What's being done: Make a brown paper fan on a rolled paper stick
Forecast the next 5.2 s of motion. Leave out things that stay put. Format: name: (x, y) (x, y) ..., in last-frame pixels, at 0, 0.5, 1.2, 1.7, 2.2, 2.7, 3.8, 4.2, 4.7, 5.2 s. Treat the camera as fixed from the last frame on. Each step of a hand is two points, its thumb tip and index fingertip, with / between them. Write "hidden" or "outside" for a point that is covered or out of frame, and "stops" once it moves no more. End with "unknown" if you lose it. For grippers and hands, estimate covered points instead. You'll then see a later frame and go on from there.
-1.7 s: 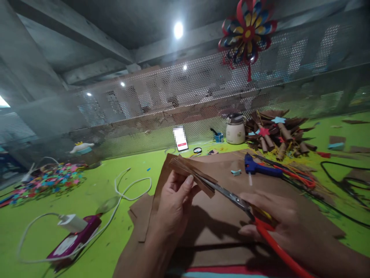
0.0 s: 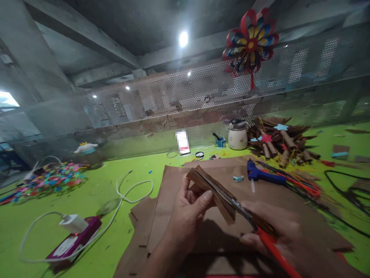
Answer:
scissors with red and yellow handles: (252, 220) (250, 218) (249, 216) (247, 215) (247, 216) (247, 215) (255, 189) (252, 216) (261, 256) (261, 256)
pleated brown paper strip: (212, 193) (217, 200) (220, 201) (221, 201) (223, 204) (223, 203) (218, 204) (219, 213) (225, 217) (229, 205)
left hand: (215, 193)/(202, 170) (221, 198)/(210, 182) (223, 200)/(212, 180) (223, 202)/(212, 178) (224, 202)/(213, 180) (224, 201)/(213, 180) (219, 200)/(220, 190) (217, 213)/(221, 203) (230, 216)/(231, 204) (234, 216)/(231, 214)
right hand: (248, 235)/(238, 213) (247, 232)/(239, 209) (246, 229)/(241, 205) (248, 230)/(237, 211) (256, 234)/(236, 206) (254, 234)/(235, 207) (258, 199)/(245, 185) (258, 219)/(246, 207) (219, 191)/(231, 196) (226, 183)/(235, 187)

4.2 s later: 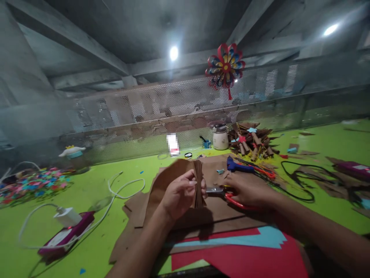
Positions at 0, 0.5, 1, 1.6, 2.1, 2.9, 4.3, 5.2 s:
scissors with red and yellow handles: (225, 192) (222, 201) (222, 201) (222, 201) (222, 201) (222, 201) (222, 201) (224, 198)
pleated brown paper strip: (198, 184) (204, 190) (209, 185) (208, 181) (198, 174) (195, 184) (184, 180) (191, 182)
left hand: (197, 184)/(200, 178) (206, 186)/(208, 180) (211, 190)/(209, 191) (203, 185)/(203, 189) (195, 173)/(197, 169) (197, 176)/(192, 182) (179, 165)/(181, 168) (189, 171)/(192, 168)
right hand: (231, 196)/(222, 189) (200, 172)/(209, 177) (207, 170)/(214, 172) (210, 172)/(209, 171) (204, 178)/(206, 179) (201, 193)/(195, 193) (214, 178)/(221, 184) unknown

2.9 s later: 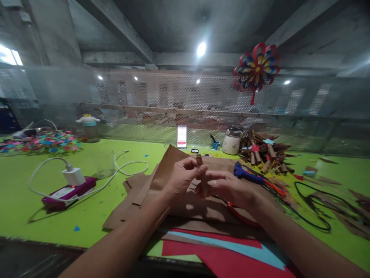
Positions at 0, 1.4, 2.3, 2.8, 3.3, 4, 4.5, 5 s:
scissors with red and yellow handles: (230, 204) (230, 204) (233, 198) (234, 196) (246, 185) hidden hidden (256, 172)
pleated brown paper strip: (202, 175) (191, 169) (200, 172) (199, 169) (202, 167) (204, 170) (209, 171) (205, 172)
left hand: (207, 168)/(200, 173) (190, 153)/(192, 156) (200, 161)/(203, 159) (203, 160)/(208, 163) (210, 165)/(210, 169) (215, 171)/(214, 178) (215, 170)/(214, 174) (213, 169)/(211, 167)
right hand: (208, 185)/(201, 184) (221, 177)/(227, 184) unknown

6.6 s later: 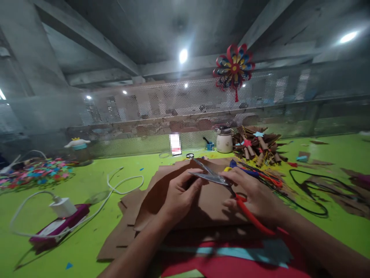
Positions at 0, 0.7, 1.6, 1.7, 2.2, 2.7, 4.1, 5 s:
scissors with red and yellow handles: (230, 185) (233, 185) (239, 165) (240, 167) (243, 193) stops
pleated brown paper strip: (195, 184) (196, 185) (199, 181) (195, 189) (191, 194) (197, 192) (205, 163) (199, 182)
left hand: (203, 181)/(205, 174) (204, 182)/(207, 181) (204, 179)/(206, 174) (202, 178)/(203, 173) (201, 177)/(198, 176) (210, 189)/(207, 189) (198, 173)/(194, 158) (203, 177)/(208, 181)
right hand: (226, 202)/(220, 179) (230, 203)/(223, 180) (237, 172)/(236, 163) (242, 173)/(237, 164) (247, 196)/(241, 193) (200, 184)/(208, 189) (216, 167)/(218, 172) (210, 174)/(213, 179)

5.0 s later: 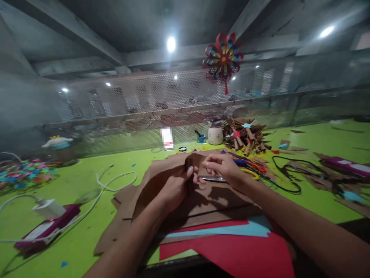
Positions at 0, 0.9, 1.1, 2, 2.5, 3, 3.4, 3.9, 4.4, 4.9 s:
pleated brown paper strip: (190, 174) (198, 191) (198, 198) (194, 185) (193, 178) (195, 180) (195, 177) (195, 182) (198, 185) (202, 183)
left hand: (194, 169)/(199, 172) (205, 185)/(212, 191) (207, 186)/(213, 195) (199, 175)/(201, 186) (200, 174)/(203, 178) (204, 177)/(202, 185) (204, 177)/(202, 181) (193, 170)/(202, 176) (201, 177)/(205, 181) (203, 183)/(208, 189)
right hand: (201, 165)/(204, 170) (207, 183)/(193, 170) (209, 185)/(199, 180) (200, 182)/(189, 170) (198, 171)/(194, 167) (198, 172)/(195, 171) (199, 173)/(195, 167) (202, 171)/(197, 164) (203, 171)/(198, 166) (207, 173)/(201, 174)

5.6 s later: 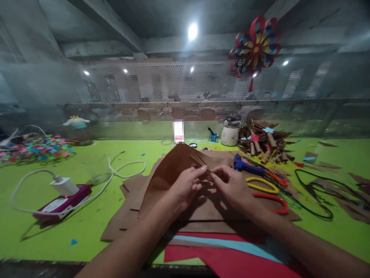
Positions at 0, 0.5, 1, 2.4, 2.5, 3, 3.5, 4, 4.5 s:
pleated brown paper strip: (202, 168) (201, 173) (197, 173) (193, 178) (193, 177) (186, 167) (197, 177) (191, 177) (206, 179)
thin yellow string: hidden hidden hidden (193, 132) (196, 121) (200, 123) (195, 165) (194, 192) (205, 221)
left hand: (208, 167)/(209, 170) (202, 167)/(210, 167) (201, 168)/(200, 169) (196, 168)/(197, 174) (196, 169)/(197, 175) (189, 162)/(190, 164) (203, 176)/(203, 174) (193, 170)/(194, 169) (211, 182)/(211, 183)
right hand: (211, 174)/(211, 177) (201, 185)/(201, 182) (200, 187)/(201, 190) (191, 127)/(192, 127) (194, 116)/(195, 118) (201, 118)/(203, 118) (204, 166)/(204, 172) (202, 211)/(206, 221) (219, 164)/(207, 161)

